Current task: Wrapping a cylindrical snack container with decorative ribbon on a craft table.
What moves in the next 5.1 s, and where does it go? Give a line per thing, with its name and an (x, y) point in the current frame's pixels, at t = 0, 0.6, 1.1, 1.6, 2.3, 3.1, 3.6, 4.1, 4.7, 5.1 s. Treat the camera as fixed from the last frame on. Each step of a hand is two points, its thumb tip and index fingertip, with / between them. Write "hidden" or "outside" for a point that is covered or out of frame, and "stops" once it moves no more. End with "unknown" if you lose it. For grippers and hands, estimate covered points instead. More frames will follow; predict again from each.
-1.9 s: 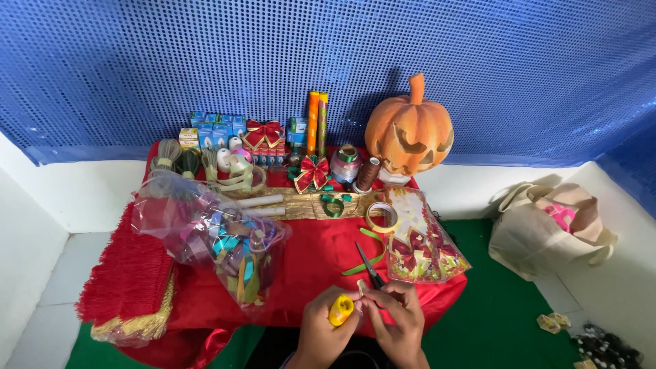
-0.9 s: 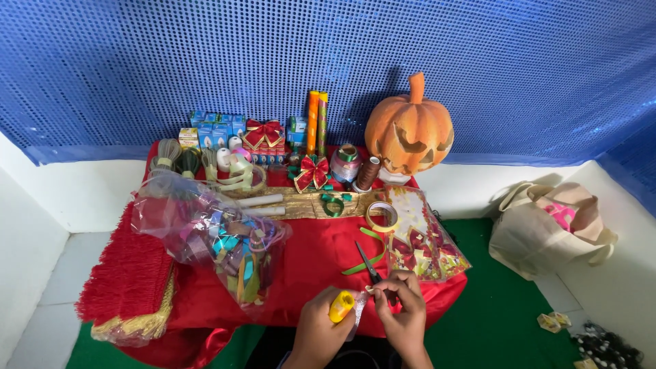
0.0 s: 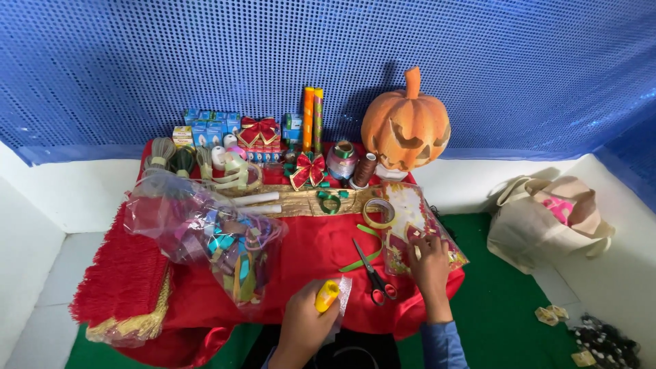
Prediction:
yellow cylindrical tube: (326, 297) (326, 295) (324, 290) (319, 276) (329, 258) (333, 257) (341, 280) (343, 292) (342, 303) (346, 315)
sheer silver-white ribbon: (342, 295) (342, 293) (344, 299) (362, 310) (358, 314) (357, 314) (351, 294) (362, 293) (362, 299) (361, 302)
left hand: (334, 305)/(331, 288) (337, 300)/(334, 284) (342, 291)/(341, 280) (319, 256)/(334, 234) (337, 257)/(341, 233) (344, 265)/(338, 235) (353, 290)/(332, 253) (359, 305)/(343, 289) (360, 312)/(348, 294) (359, 316)/(345, 284)
right hand: (412, 246)/(413, 242) (405, 253)/(406, 244) (348, 298)/(347, 288) (367, 276)/(366, 271) (355, 266)/(351, 259) (347, 261)/(350, 254) (357, 274)/(362, 268) (360, 284)/(365, 275) (360, 293)/(365, 284) (361, 295)/(366, 281)

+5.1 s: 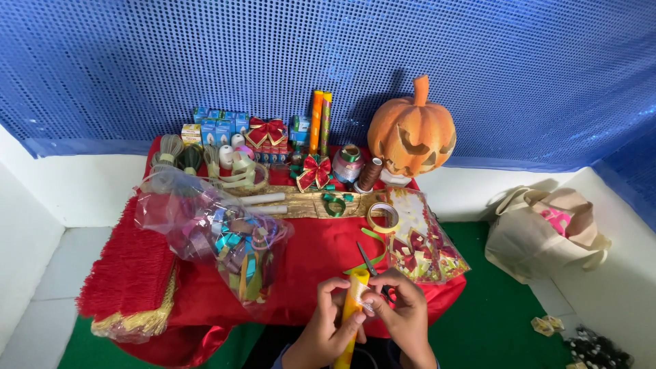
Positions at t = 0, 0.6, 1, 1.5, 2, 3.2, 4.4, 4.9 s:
yellow cylindrical tube: (350, 318) (350, 321) (350, 321) (350, 313) (356, 309) (344, 287) (347, 262) (350, 261)
sheer silver-white ribbon: (364, 305) (365, 307) (359, 303) (355, 305) (326, 295) (314, 279) (314, 255) (314, 257)
left hand: (362, 319)/(349, 287) (353, 309)/(350, 285) (343, 311)/(347, 287) (355, 317)/(350, 295) (361, 320)/(359, 300) (345, 296)/(338, 282) (348, 273)/(341, 258) (349, 275)/(340, 265)
right hand: (364, 298)/(370, 284) (366, 301)/(373, 287) (364, 304)/(374, 290) (368, 300)/(360, 294) (365, 309)/(363, 292) (345, 291)/(343, 277) (353, 270)/(350, 253) (355, 270)/(357, 258)

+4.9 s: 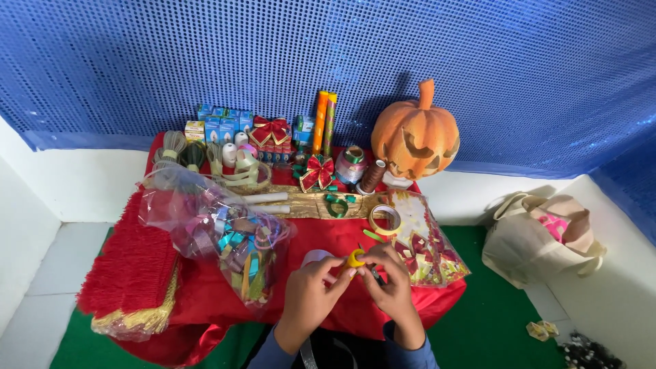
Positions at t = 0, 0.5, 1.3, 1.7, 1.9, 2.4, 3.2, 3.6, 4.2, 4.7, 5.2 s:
yellow cylindrical tube: (353, 261) (353, 265) (353, 271) (353, 270) (352, 269) (353, 270) (355, 269) (359, 271) (361, 269) (364, 262) (364, 248)
sheer silver-white ribbon: (317, 256) (319, 258) (323, 258) (331, 264) (332, 264) (334, 265) (335, 265) (337, 266) (347, 268) (351, 262) (359, 252)
left hand: (352, 276)/(343, 265) (352, 279)/(342, 269) (352, 284)/(337, 275) (351, 282)/(335, 283) (350, 282)/(336, 282) (351, 282)/(336, 284) (354, 281)/(338, 283) (356, 284)/(340, 286) (358, 280)/(342, 282) (364, 273)/(350, 273) (367, 255)/(355, 255)
right hand: (358, 271)/(360, 259) (359, 276)/(360, 264) (357, 284)/(358, 273) (358, 285)/(358, 273) (356, 282)/(356, 271) (360, 285)/(362, 267) (430, 260)/(428, 247) (413, 254)/(411, 245) (412, 251)/(411, 247) (412, 248)/(414, 242) (396, 257)/(396, 250)

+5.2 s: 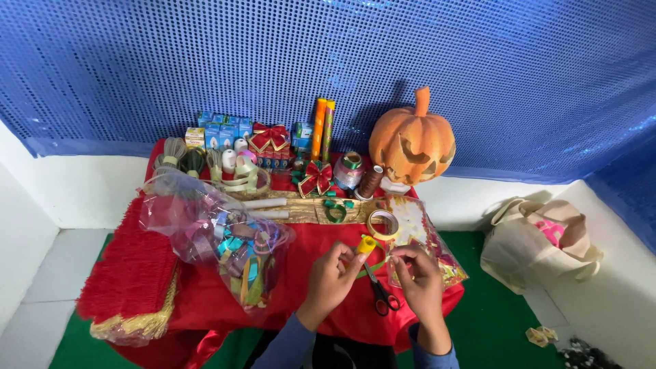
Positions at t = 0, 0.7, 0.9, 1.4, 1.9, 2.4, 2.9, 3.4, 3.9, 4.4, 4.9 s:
left hand: (364, 260)/(352, 259) (366, 254)/(358, 252) (367, 253)/(358, 251) (367, 253)/(358, 250) (368, 252)/(358, 249) (368, 252)/(359, 248) (366, 251)/(358, 248) (365, 250)/(357, 249) (365, 251)/(356, 249) (364, 254)/(355, 251) (369, 262)/(351, 263)
right hand: (393, 261)/(393, 254) (379, 256)/(381, 244) (377, 254)/(378, 242) (377, 251)/(379, 239) (375, 249)/(377, 237) (374, 247)/(375, 235) (374, 247)/(383, 231) (374, 251)/(379, 232) (373, 249)/(375, 234) (372, 251)/(372, 238) (372, 260)/(372, 245)

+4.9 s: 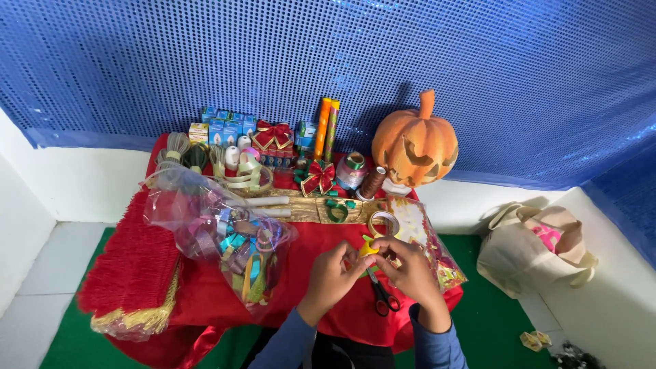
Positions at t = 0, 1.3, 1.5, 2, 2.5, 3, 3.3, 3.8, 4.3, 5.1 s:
yellow cylindrical tube: (364, 255) (350, 279) (351, 278) (352, 267) (347, 268) (341, 266) (341, 266) (343, 261) (335, 257) (326, 255)
sheer silver-white ribbon: hidden (316, 320) (311, 328) (298, 294) (312, 329) (315, 326) (315, 327) (358, 311) (359, 305) (347, 301)
left hand: (370, 263)/(352, 263) (360, 259)/(348, 267) (354, 269)/(345, 261) (343, 299)/(340, 297) (376, 283)/(371, 286) (373, 283)/(362, 291) (372, 280)/(366, 284) (356, 279)/(334, 259) (339, 275)/(329, 254) (323, 274)/(325, 251)
right hand: (373, 261)/(373, 246) (373, 266)/(373, 253) (376, 263)/(376, 250) (370, 253)/(373, 239) (368, 250)/(371, 235) (358, 278)/(358, 233) (357, 267)/(355, 231) (357, 265)/(357, 230) (351, 263)/(357, 217) (339, 256)/(346, 216)

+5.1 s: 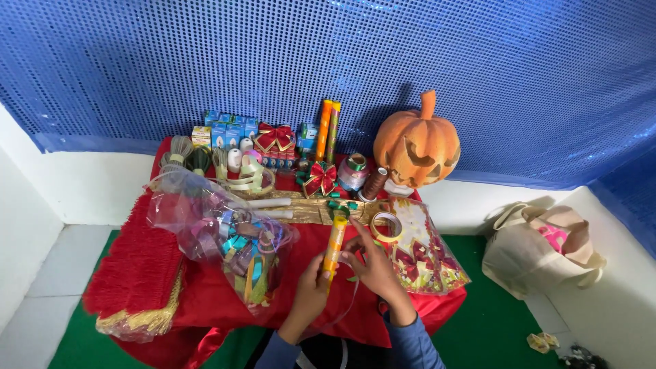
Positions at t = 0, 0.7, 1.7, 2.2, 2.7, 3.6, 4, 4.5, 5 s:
right hand: (344, 257)/(350, 217) (340, 258)/(338, 250) (338, 261)/(338, 257) (338, 263)/(339, 261) stops

